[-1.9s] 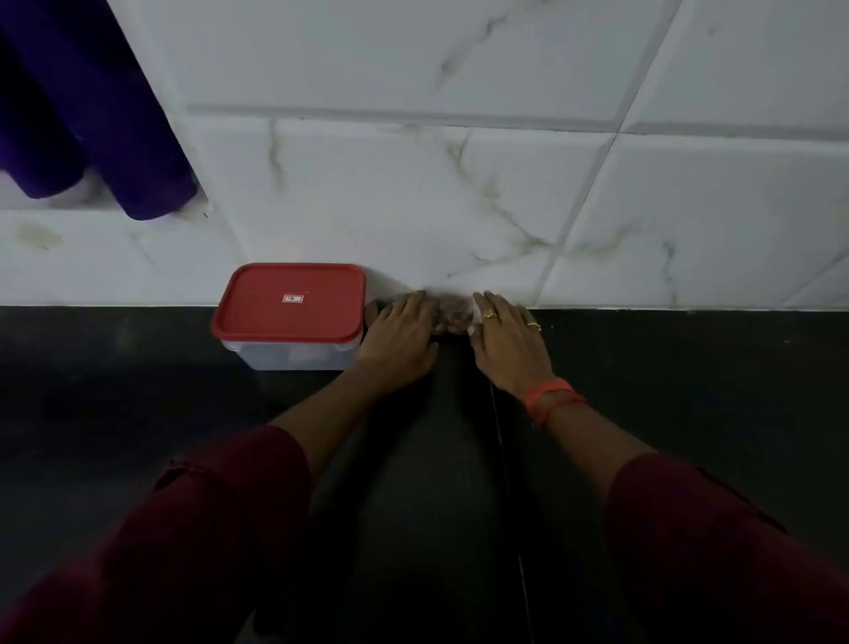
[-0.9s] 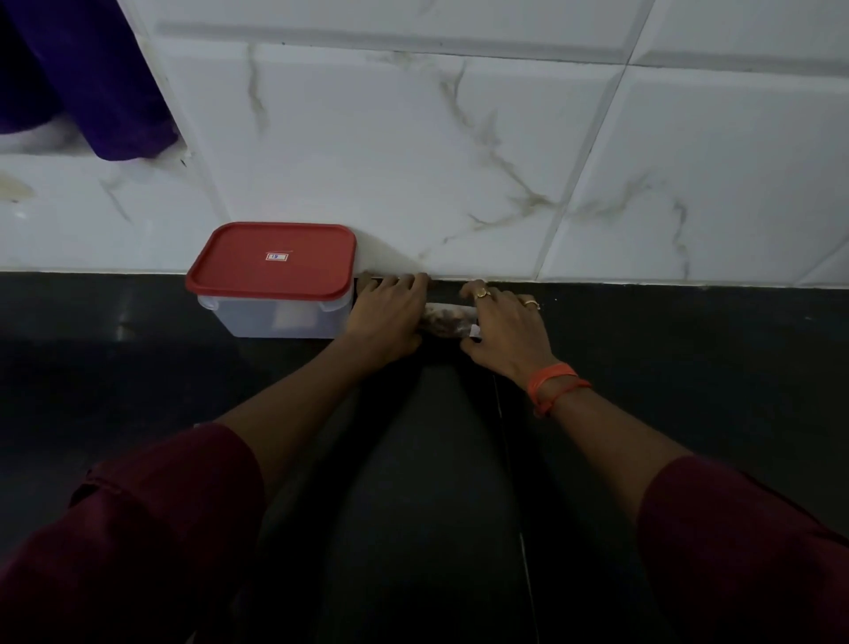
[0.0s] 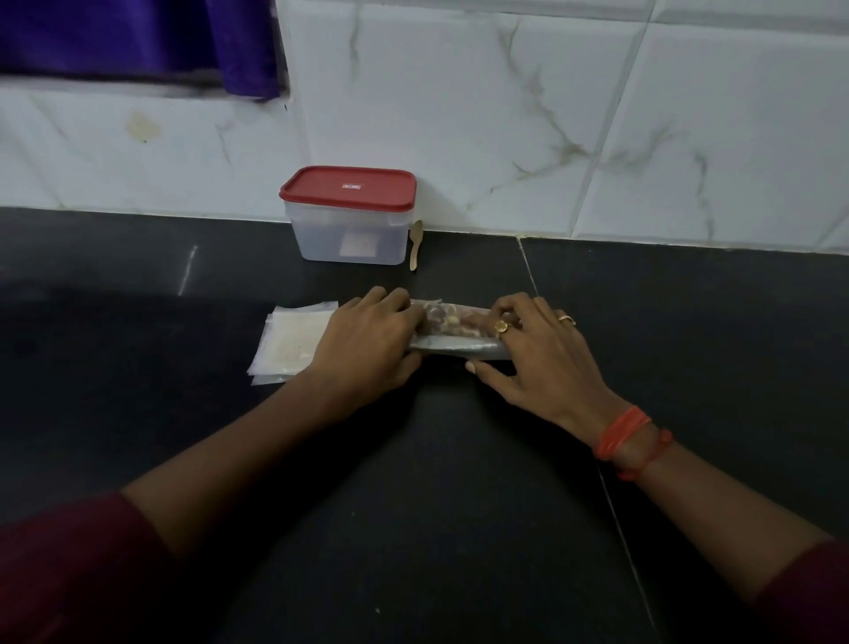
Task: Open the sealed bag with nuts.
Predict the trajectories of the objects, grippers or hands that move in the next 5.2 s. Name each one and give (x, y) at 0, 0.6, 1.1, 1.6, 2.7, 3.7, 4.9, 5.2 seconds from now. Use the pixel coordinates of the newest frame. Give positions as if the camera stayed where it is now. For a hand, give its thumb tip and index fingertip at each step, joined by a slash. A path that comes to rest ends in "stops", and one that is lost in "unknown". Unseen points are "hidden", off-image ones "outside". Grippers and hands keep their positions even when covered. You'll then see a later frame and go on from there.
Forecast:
clear zip bag of nuts: (455, 329) (452, 368) (444, 379) (452, 374) (466, 304) (465, 310) (471, 308) (469, 289)
left hand: (433, 347)/(426, 315) (440, 413)/(414, 394) (413, 444)/(411, 432) (403, 412)/(382, 389) (411, 284)/(424, 292) (404, 290)/(409, 269) (399, 269)/(384, 251) (370, 249)/(374, 239)
right hand: (472, 364)/(484, 323) (479, 391)/(467, 398) (464, 442)/(454, 427) (498, 414)/(517, 398) (515, 276)/(511, 279) (538, 297)/(536, 291) (561, 268)/(566, 254) (556, 231)/(573, 227)

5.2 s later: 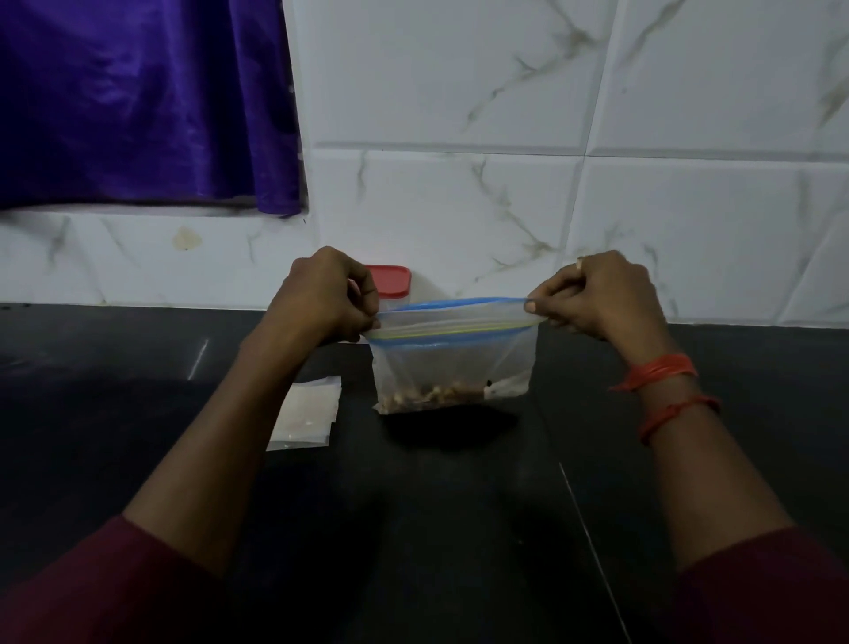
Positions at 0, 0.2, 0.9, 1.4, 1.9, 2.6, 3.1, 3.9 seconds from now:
clear zip bag of nuts: (452, 357) (456, 358) (454, 366) (454, 361) (451, 367) (451, 369) (462, 362) (443, 332)
left hand: (369, 325)/(372, 317) (375, 322)/(400, 324) (394, 337)/(403, 314) (394, 306)/(387, 310) (395, 310)/(386, 323) (387, 326)/(385, 338) (385, 328)/(396, 324) (380, 300)/(387, 294)
right hand: (522, 307)/(536, 304) (525, 303)/(528, 291) (503, 346)/(500, 336) (515, 308)/(525, 322) (523, 306)/(523, 324) (518, 323)/(521, 331) (537, 318)/(550, 309) (519, 313)/(521, 298)

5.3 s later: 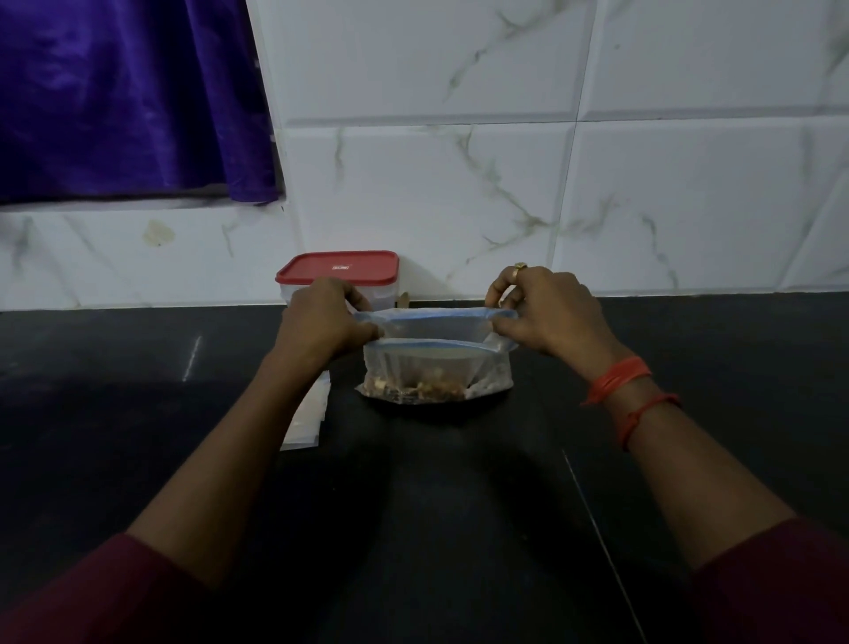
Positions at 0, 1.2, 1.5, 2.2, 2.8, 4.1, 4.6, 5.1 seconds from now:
clear zip bag of nuts: (435, 357) (445, 351) (448, 345) (451, 352) (450, 344) (445, 370) (444, 364) (448, 358)
left hand: (380, 332)/(370, 315) (379, 322)/(374, 329) (383, 313)/(380, 333) (392, 337)/(392, 336) (397, 336)/(402, 328) (408, 361)/(395, 366) (399, 315)/(395, 337) (407, 325)/(398, 326)
right hand: (495, 324)/(492, 310) (496, 319)/(511, 314) (506, 309)/(509, 324) (504, 318)/(513, 321) (515, 331)/(532, 312) (497, 334)/(489, 346) (484, 316)/(491, 357) (494, 302)/(492, 322)

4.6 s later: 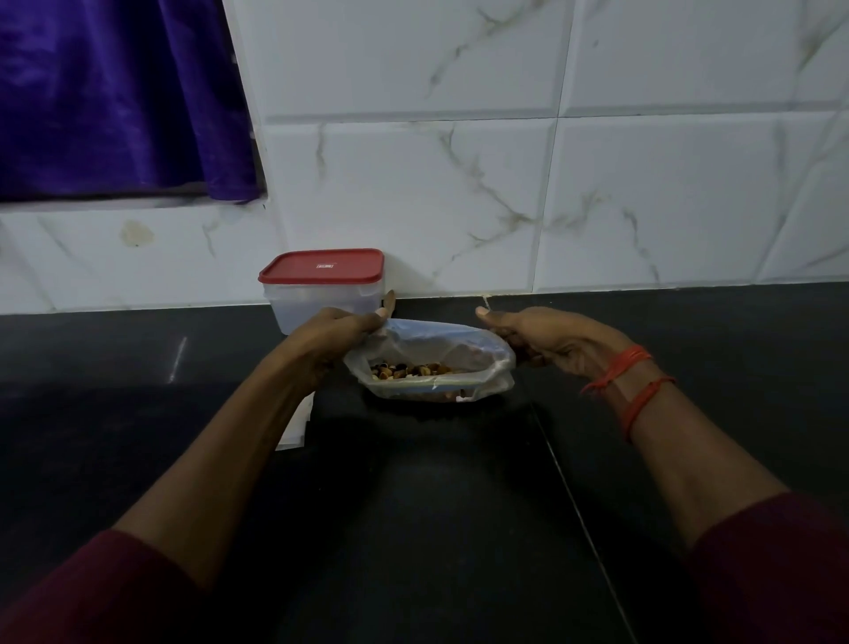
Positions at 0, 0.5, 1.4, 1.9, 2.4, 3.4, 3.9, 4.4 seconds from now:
clear zip bag of nuts: (430, 361) (434, 355) (434, 363) (435, 359) (434, 354) (437, 358) (436, 348) (441, 328)
left hand: (384, 313)/(380, 335) (392, 323)/(383, 324) (353, 344)/(397, 343) (360, 348)/(390, 325) (370, 334)/(360, 339) (378, 343)/(377, 348) (384, 346)/(390, 341) (378, 344)/(378, 318)
right hand: (469, 313)/(477, 353) (478, 299)/(477, 318) (506, 330)/(470, 338) (495, 347)/(466, 316) (491, 333)/(500, 327) (487, 326)/(488, 334) (493, 331)/(490, 322) (514, 328)/(504, 315)

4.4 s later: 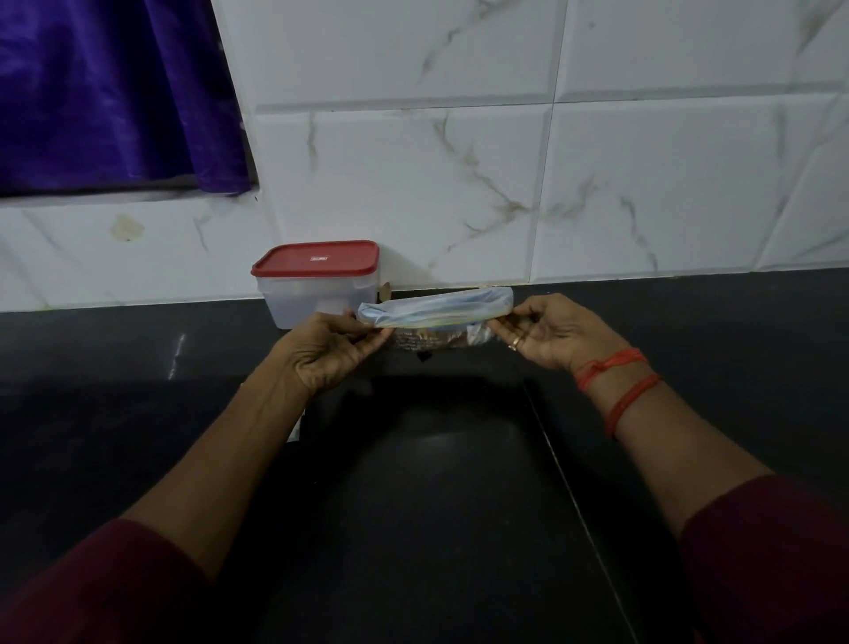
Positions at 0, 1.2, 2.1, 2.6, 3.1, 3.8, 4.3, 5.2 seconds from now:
clear zip bag of nuts: (436, 319) (435, 363) (428, 360) (425, 352) (430, 358) (433, 363) (435, 355) (429, 333)
left hand: (372, 336)/(372, 310) (370, 360)/(395, 356) (368, 360)/(355, 367) (359, 340)/(364, 348) (371, 336)/(367, 357) (375, 340)/(376, 354) (378, 355)/(373, 361) (373, 360)/(377, 337)
right hand: (510, 318)/(500, 305) (485, 341)/(473, 332) (469, 333)/(480, 338) (481, 317)/(480, 341) (480, 322)/(483, 343) (485, 323)/(484, 341) (485, 351)/(489, 334) (497, 352)/(480, 339)

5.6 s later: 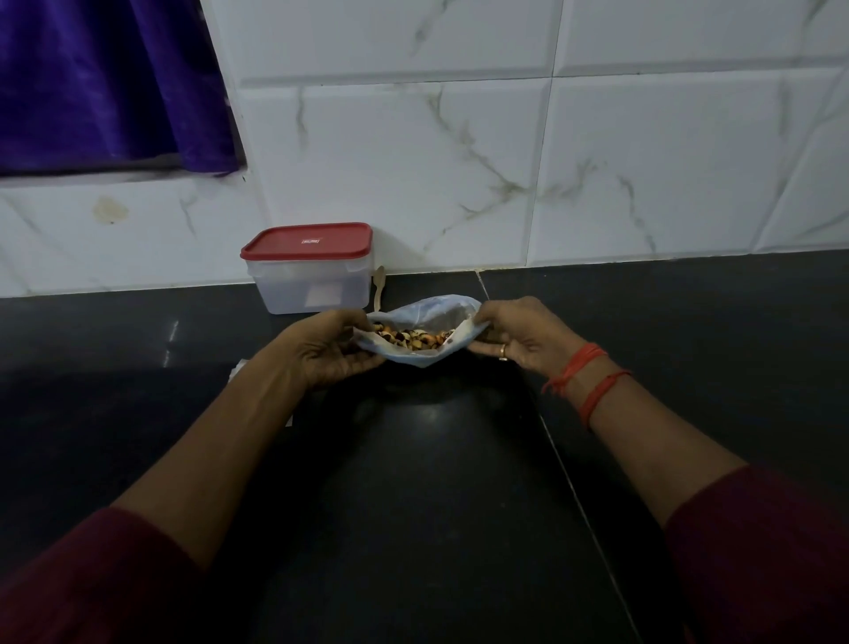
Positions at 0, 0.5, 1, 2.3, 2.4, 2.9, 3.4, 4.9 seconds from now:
clear zip bag of nuts: (418, 332) (421, 338) (416, 324) (427, 344) (427, 333) (433, 354) stops
left hand: (375, 335)/(378, 328) (361, 319)/(370, 331) (362, 308)/(364, 326) (372, 374)/(368, 350) (369, 358)/(357, 339) (385, 349)/(375, 341) (381, 329)/(379, 325) (334, 275)/(320, 250)
right hand: (475, 324)/(469, 320) (478, 320)/(472, 326) (488, 303)/(489, 310) (485, 363)/(484, 342) (488, 354)/(493, 333) (483, 343)/(479, 332) (472, 317)/(470, 312) (407, 286)/(391, 280)

